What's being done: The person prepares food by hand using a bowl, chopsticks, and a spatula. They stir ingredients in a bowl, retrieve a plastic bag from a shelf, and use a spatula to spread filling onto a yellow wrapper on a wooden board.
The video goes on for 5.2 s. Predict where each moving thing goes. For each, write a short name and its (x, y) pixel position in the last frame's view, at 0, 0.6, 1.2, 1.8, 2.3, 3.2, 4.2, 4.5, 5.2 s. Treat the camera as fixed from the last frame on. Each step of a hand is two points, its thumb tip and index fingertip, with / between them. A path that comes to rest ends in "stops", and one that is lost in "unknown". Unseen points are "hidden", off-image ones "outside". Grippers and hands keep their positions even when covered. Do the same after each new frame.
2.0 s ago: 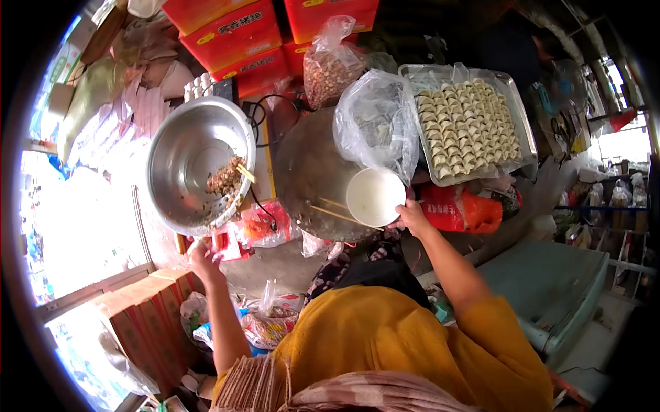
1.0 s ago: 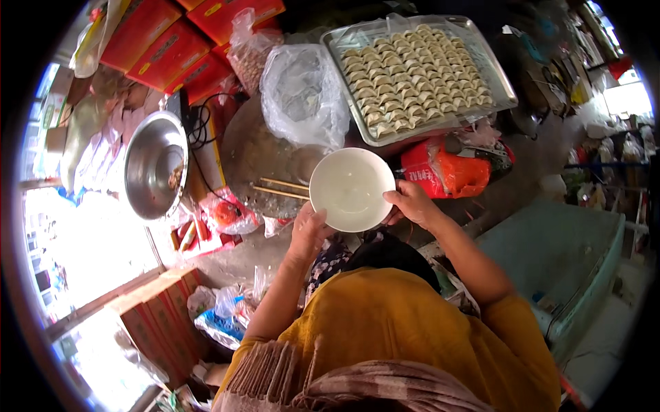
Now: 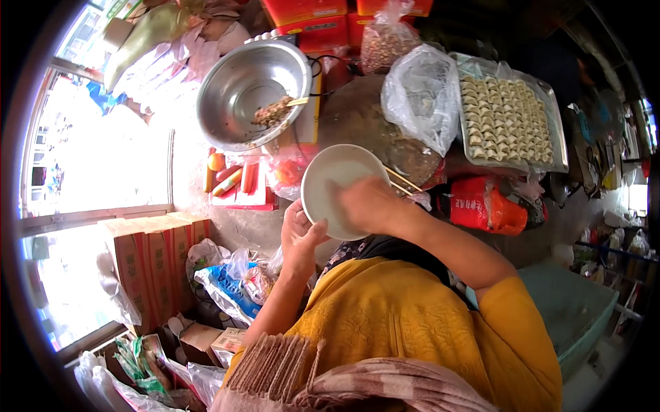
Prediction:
white bowl: (343, 191) (298, 216) (247, 239) (197, 241) (174, 226) (154, 171) (94, 180) (109, 191) (171, 202)
left hand: (323, 220)/(312, 198) (285, 251)/(278, 235) (235, 268)/(239, 254) (187, 267)/(199, 256) (168, 250)/(181, 241) (125, 244)/(130, 242) (89, 204)/(100, 196) (105, 208)/(115, 199) (155, 219)/(164, 200)
right hand: (343, 204)/(328, 181) (312, 241)/(301, 239) (265, 252)/(264, 253) (204, 209)/(205, 197) (178, 214)/(183, 213) (153, 163)/(159, 165) (94, 169)/(98, 166) (106, 182)/(110, 178) (173, 212)/(181, 186)

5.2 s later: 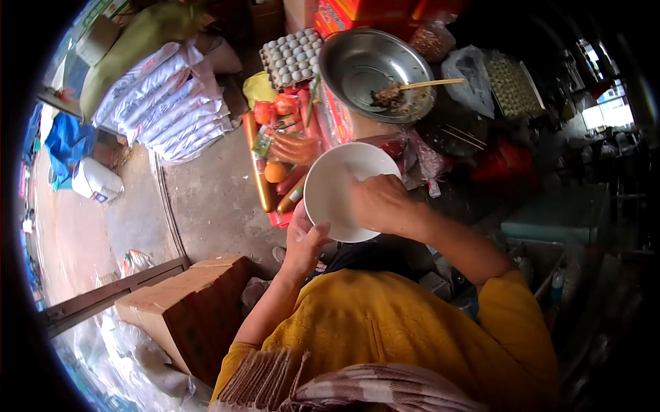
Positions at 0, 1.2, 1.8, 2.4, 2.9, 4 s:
white bowl: (350, 191) (495, 182) (516, 183) (530, 151) (529, 140) (529, 135)
left hand: (326, 223)/(324, 195) (485, 187)/(483, 171) (517, 182)/(507, 177) (525, 149)/(522, 140) (525, 140)/(521, 132) (529, 135)/(521, 129)
right hand: (359, 201)/(352, 168) (487, 207)/(481, 201) (521, 200)/(516, 197) (533, 169)/(532, 168) (534, 149)/(532, 150) (526, 133)/(524, 135)

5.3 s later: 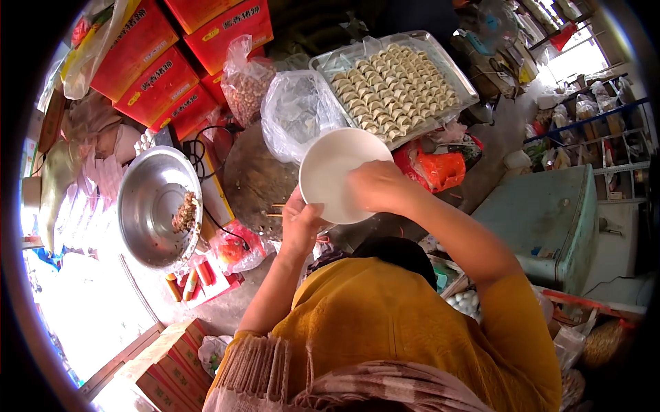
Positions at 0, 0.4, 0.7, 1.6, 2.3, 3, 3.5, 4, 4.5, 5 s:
white bowl: (344, 175) (336, 177) (310, 203) (278, 174) hidden hidden hidden hidden hidden hidden
large translucent plastic bag: (299, 113) (299, 113) (299, 113) (293, 112) (261, 150) (281, 161) (278, 167) (273, 217) (248, 299) (192, 351)
left hand: (320, 201)/(322, 177) (315, 202)/(320, 181) (293, 226)/(295, 205) (269, 195)/(266, 182) (267, 189)/(265, 175) (270, 187)/(270, 172) (273, 192)/(272, 177) (264, 234)/(260, 215) (241, 320)/(231, 302) (188, 363)/(179, 349)
right hand: (368, 190)/(365, 189) (357, 178)/(358, 177) (366, 179)/(373, 176) (324, 127)/(326, 126) (313, 176)/(307, 171) (303, 166)/(285, 153) (289, 165)/(272, 151) (284, 213)/(266, 198) (254, 296)/(237, 293) (191, 361)/(189, 350)

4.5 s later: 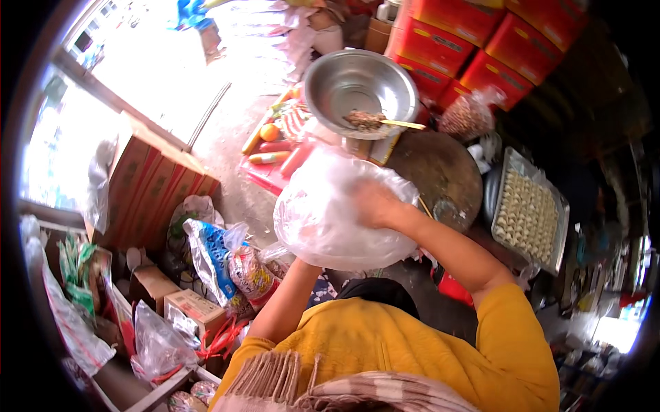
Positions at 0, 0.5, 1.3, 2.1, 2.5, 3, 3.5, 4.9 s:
white bowl: hidden hidden (189, 100) (148, 96) (147, 96) (147, 106) (130, 139) (256, 149)
large translucent plastic bag: (343, 209) (198, 169) (163, 72) (148, 81) (132, 66) (133, 71) (89, 107) (101, 113)
left hand: (333, 211)/(335, 194) (229, 177)/(235, 163) (201, 123)/(209, 116) (158, 107)/(168, 100) (156, 110)/(166, 104) (157, 120)/(164, 113) (148, 160)/(152, 156) (251, 164)/(264, 165)
right hand: (361, 211)/(351, 195) (241, 178)/(250, 173) (199, 56)/(200, 57) (182, 75)/(193, 65) (168, 62)/(170, 60) (168, 63)/(169, 60) (125, 90)/(124, 97) (304, 188)/(310, 190)

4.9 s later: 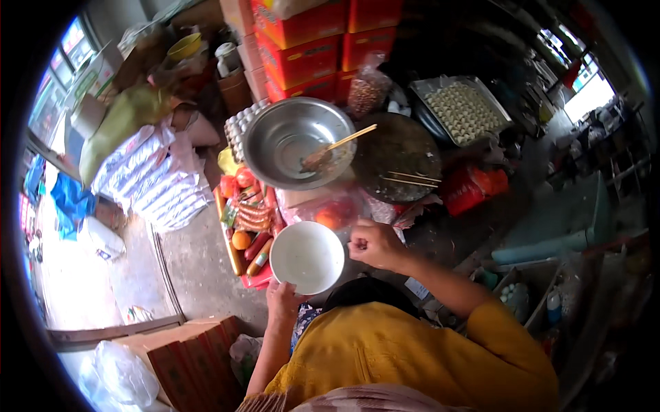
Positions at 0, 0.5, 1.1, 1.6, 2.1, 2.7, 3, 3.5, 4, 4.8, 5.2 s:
white bowl: (306, 257) (409, 177) (382, 131) (405, 125) hidden hidden hidden hidden hidden hidden hidden
left hand: (288, 275)/(293, 266) (387, 200)/(391, 196) (371, 152)/(365, 149) (441, 170)/(433, 172) (497, 166)/(492, 167) (510, 155)/(507, 157) (523, 134)/(523, 135) (540, 138)/(542, 136) (550, 134)/(550, 133) (581, 184)/(583, 185) (584, 175)/(584, 176)
right hand: (353, 247)/(360, 243) (468, 289)/(470, 283) (477, 302)/(475, 300) (540, 203)/(541, 200) (595, 191)/(596, 188) (603, 176)/(602, 176) (599, 178)/(598, 178) (597, 170)/(596, 172) (596, 173)/(595, 175) (581, 188)/(582, 190) (584, 192)/(582, 191)

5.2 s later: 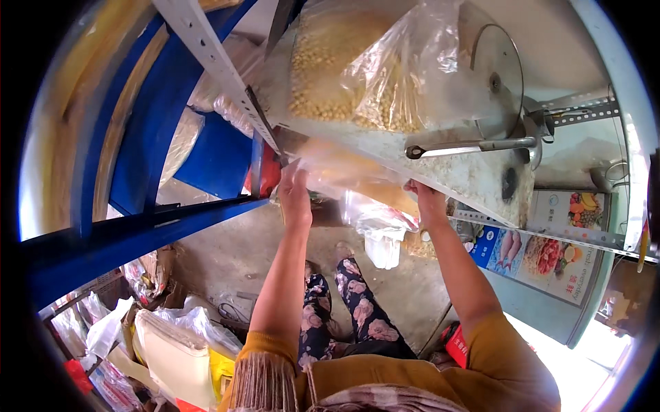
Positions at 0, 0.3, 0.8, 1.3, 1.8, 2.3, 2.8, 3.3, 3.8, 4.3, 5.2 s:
clear bag of yellow wrappers: (351, 173) (369, 196) (581, 367) (608, 309) stops
left hand: (305, 167)/(306, 159) (303, 209)/(304, 199) (593, 326)/(604, 319) (615, 298)/(616, 292) unknown
right hand: (417, 175)/(411, 179) (438, 232)/(433, 239) unknown

